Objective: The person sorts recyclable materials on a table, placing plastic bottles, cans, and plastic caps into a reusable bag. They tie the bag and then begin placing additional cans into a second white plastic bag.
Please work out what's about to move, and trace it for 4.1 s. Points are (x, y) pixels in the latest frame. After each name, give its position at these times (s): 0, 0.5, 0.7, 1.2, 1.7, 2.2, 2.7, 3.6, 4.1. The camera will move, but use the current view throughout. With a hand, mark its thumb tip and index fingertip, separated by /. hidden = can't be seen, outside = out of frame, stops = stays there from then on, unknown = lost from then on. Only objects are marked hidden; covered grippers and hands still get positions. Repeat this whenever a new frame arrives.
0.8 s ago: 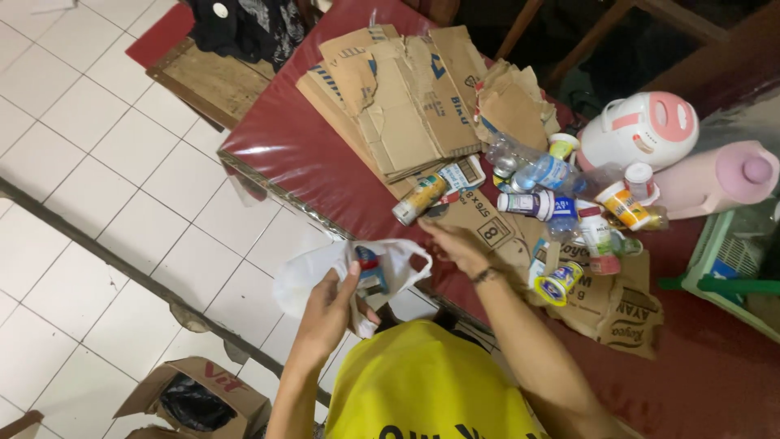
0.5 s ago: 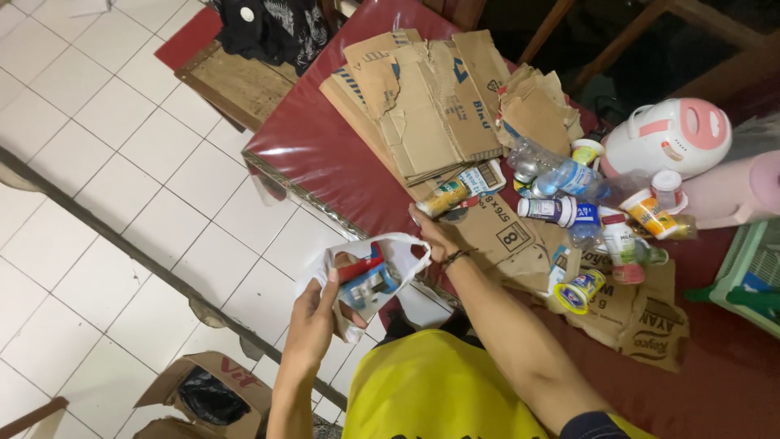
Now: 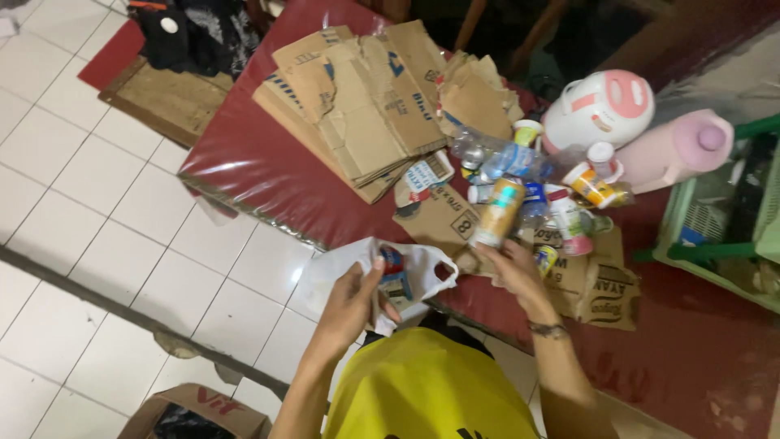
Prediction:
white plastic bag with cans: (380, 278) (447, 264) (442, 267) (429, 266) (422, 260) (437, 255) (468, 249) (440, 263) (451, 282)
yellow drink can: (497, 215) (561, 220) (473, 254) (435, 261) (415, 260) (425, 252) (453, 250) (440, 270) (443, 287)
left hand: (378, 257)/(384, 280) (416, 235)/(414, 246) (405, 232)/(415, 251) (397, 236)/(404, 257) (401, 255)/(398, 260) (405, 265)/(413, 287) (428, 257)/(441, 263) (424, 255)/(403, 243) (429, 254)/(408, 262)
right hand: (483, 247)/(482, 244) (540, 267)/(540, 238) (499, 297)/(500, 262) (447, 278)/(452, 243) (467, 255)/(479, 234) (481, 228)/(468, 233) (511, 236)/(503, 250) (489, 279)/(484, 273) (499, 283)/(494, 279)

